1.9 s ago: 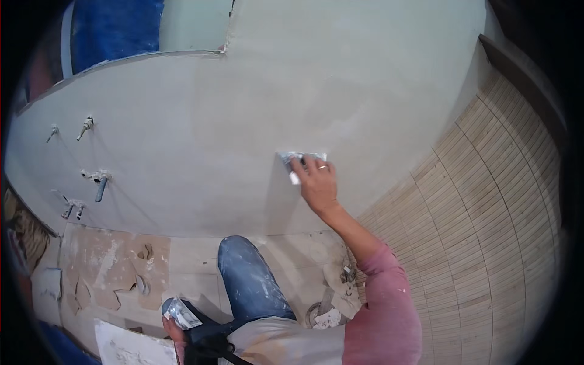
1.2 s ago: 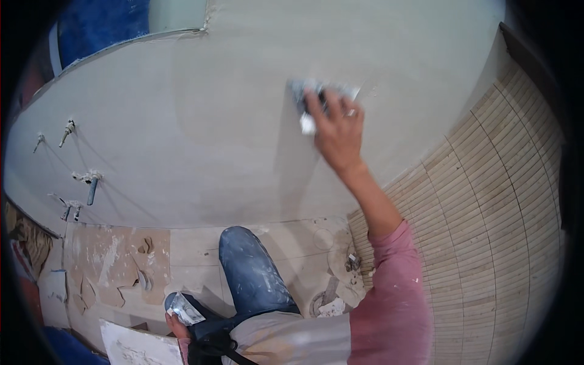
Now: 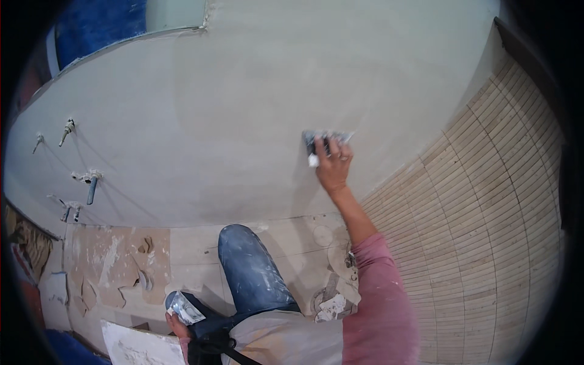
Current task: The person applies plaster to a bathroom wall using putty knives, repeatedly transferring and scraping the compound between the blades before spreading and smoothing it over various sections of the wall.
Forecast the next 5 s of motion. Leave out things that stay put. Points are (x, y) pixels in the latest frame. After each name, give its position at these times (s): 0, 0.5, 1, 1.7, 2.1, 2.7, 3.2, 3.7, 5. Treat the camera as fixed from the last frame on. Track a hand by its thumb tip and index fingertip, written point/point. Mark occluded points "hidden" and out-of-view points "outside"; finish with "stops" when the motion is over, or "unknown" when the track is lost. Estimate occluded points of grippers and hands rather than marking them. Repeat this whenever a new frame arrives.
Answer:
metal putty knife: (324, 144) (357, 125) (348, 137) (416, 75) (333, 155) (219, 244) (199, 239) (210, 252) (363, 114)
metal putty knife: (185, 309) (182, 308) (185, 309) (183, 309) (183, 308) (162, 281) (159, 261) (162, 252) (155, 294)
left hand: (172, 312)/(169, 305) (168, 312)/(165, 307) (172, 311)/(169, 305) (170, 311)/(169, 305) (169, 311)/(167, 306) (148, 280)/(151, 270) (146, 266)/(148, 254) (139, 252)/(143, 240) (142, 299)/(136, 294)
right hand: (322, 151)/(317, 138) (361, 138)/(357, 116) (348, 155)/(347, 131) (422, 96)/(420, 69) (332, 170)/(332, 148) (225, 258)/(213, 246) (212, 254)/(195, 246) (228, 259)/(208, 271) (364, 132)/(358, 110)

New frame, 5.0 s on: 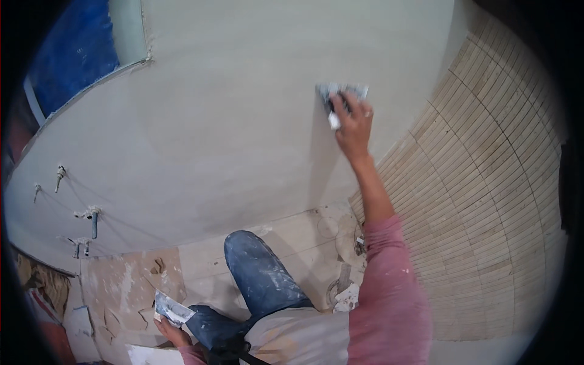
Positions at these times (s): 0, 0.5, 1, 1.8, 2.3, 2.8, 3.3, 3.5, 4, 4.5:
metal putty knife: (339, 99) (358, 95) (312, 145) (363, 84) (302, 182) (193, 290) (199, 253) (196, 266) (200, 262) (250, 231)
metal putty knife: (172, 310) (178, 309) (193, 318) (202, 317) (192, 308) (175, 273) (140, 276) (153, 273) (175, 288) (175, 306)
left hand: (160, 317)/(154, 313) (166, 315)/(162, 312) (183, 322)/(177, 317) (191, 324)/(189, 319) (182, 312)/(180, 304) (170, 283)/(170, 273) (136, 292)/(128, 283) (153, 294)/(137, 288) (176, 290)/(168, 290) (165, 315)/(158, 313)
right hand: (343, 118)/(332, 96) (368, 110)/(357, 85) (318, 160)/(308, 141) (369, 101)/(360, 78) (307, 195)/(302, 175) (214, 293)/(190, 298) (208, 257)/(200, 254) (202, 254)/(195, 258) (205, 253)/(197, 255) (260, 226)/(250, 221)

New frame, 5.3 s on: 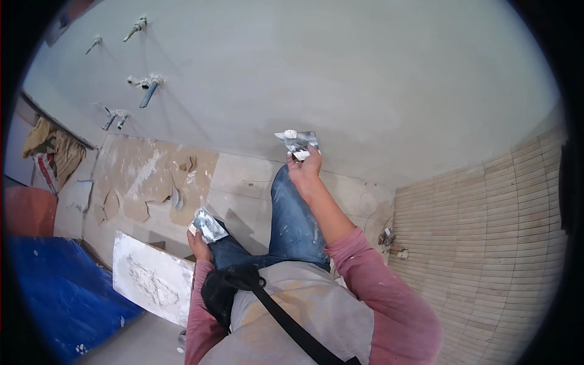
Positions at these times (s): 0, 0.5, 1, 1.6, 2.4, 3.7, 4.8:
metal putty knife: (299, 143) (285, 124) (292, 105) (314, 129) (319, 77) (388, 85) (370, 90)
right hand: (310, 144)/(305, 141) (288, 125)/(285, 123) (304, 105)/(296, 102) (320, 133)/(317, 124) (334, 84)/(324, 75) (399, 96)/(387, 84) (373, 103)/(366, 92)

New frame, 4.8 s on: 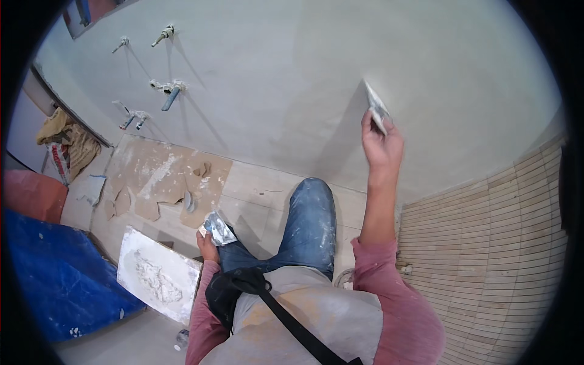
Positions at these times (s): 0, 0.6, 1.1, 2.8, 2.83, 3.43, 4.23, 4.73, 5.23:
metal putty knife: (377, 106) (326, 142) (399, 115) (262, 182) (263, 178) (271, 185) (328, 151) (354, 110) (327, 149)
metal putty knife: (217, 230) (218, 228) (218, 230) (225, 182) (226, 183) (217, 180) (217, 229) stops
left hand: (208, 231)/(206, 225) (208, 229)/(207, 223) (208, 232)/(207, 225) (206, 185)/(209, 174) (204, 186)/(207, 174) (199, 202)/(186, 186) (208, 230)/(209, 223) stops
right hand: (380, 119)/(373, 108) (334, 141)/(329, 138) (412, 126)/(403, 115) (275, 198)/(255, 176) (279, 194)/(258, 171) (287, 194)/(268, 183) (332, 154)/(328, 148) (368, 115)/(355, 108) (332, 150)/(328, 144)

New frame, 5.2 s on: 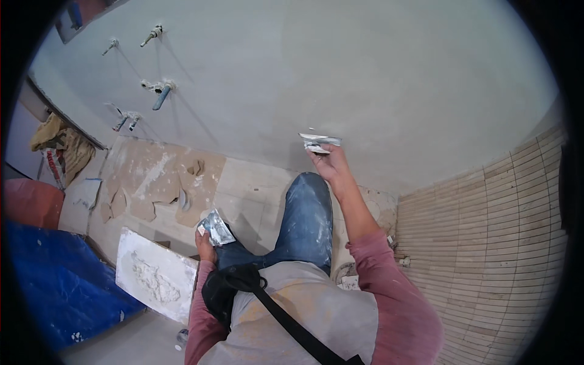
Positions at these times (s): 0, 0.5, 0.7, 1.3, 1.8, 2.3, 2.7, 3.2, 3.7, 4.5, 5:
metal putty knife: (318, 142) (335, 104) (388, 93) (323, 136) (404, 104) (317, 142) (357, 103) (348, 151) (373, 118) (167, 240) (169, 282)
metal putty knife: (215, 228) (214, 229) (213, 230) (214, 229) (214, 229) (214, 229) (215, 230) (216, 228) (215, 229) (223, 228) (224, 211)
left hand: (206, 231)/(206, 224) (206, 231)/(204, 224) (205, 232)/(204, 225) (204, 231)/(204, 225) (205, 231)/(205, 224) (205, 230)/(205, 224) (206, 231)/(205, 225) (207, 231)/(207, 224) (206, 231)/(206, 224) (214, 229)/(209, 223) (221, 226)/(214, 224)
right hand: (324, 144)/(319, 137) (347, 109)/(337, 101) (394, 102)/(385, 91) (330, 137)/(326, 133) (413, 112)/(401, 104) (320, 142)/(318, 137) (370, 111)/(360, 103) (355, 151)/(351, 144) (387, 119)/(375, 115) (180, 235)/(166, 235) (178, 280)/(176, 285)

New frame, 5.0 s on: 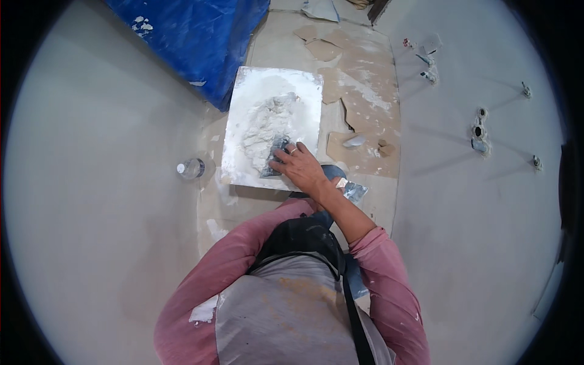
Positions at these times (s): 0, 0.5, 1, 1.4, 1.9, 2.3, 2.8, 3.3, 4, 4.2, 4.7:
metal putty knife: (277, 155) (291, 160) (375, 160) (417, 247) (431, 252) (419, 278) (440, 275) (432, 308) (426, 312) (418, 322) (406, 305)
metal putty knife: (352, 191) (351, 187) (338, 179) (398, 185) (422, 233) (424, 238) (419, 262) (416, 261) (423, 240) (404, 208) (369, 176)
left hand: (338, 190)/(335, 178) (337, 193)/(337, 182) (337, 172)/(346, 164) (387, 177)/(396, 171) (416, 225)/(426, 218) (418, 232)/(425, 220) (417, 251)/(425, 252) (425, 247)/(431, 243) (428, 232)/(435, 228) (408, 198)/(415, 196) (370, 168)/(375, 169)
right hand: (285, 168)/(275, 163) (296, 168)/(289, 165) (376, 180)/(375, 159) (405, 249)/(430, 247) (416, 263)/(429, 250) (417, 279)/(430, 268) (440, 283)/(445, 270) (427, 314)/(436, 312) (416, 323)/(427, 315) (408, 324)/(415, 320) (406, 310)/(407, 306)

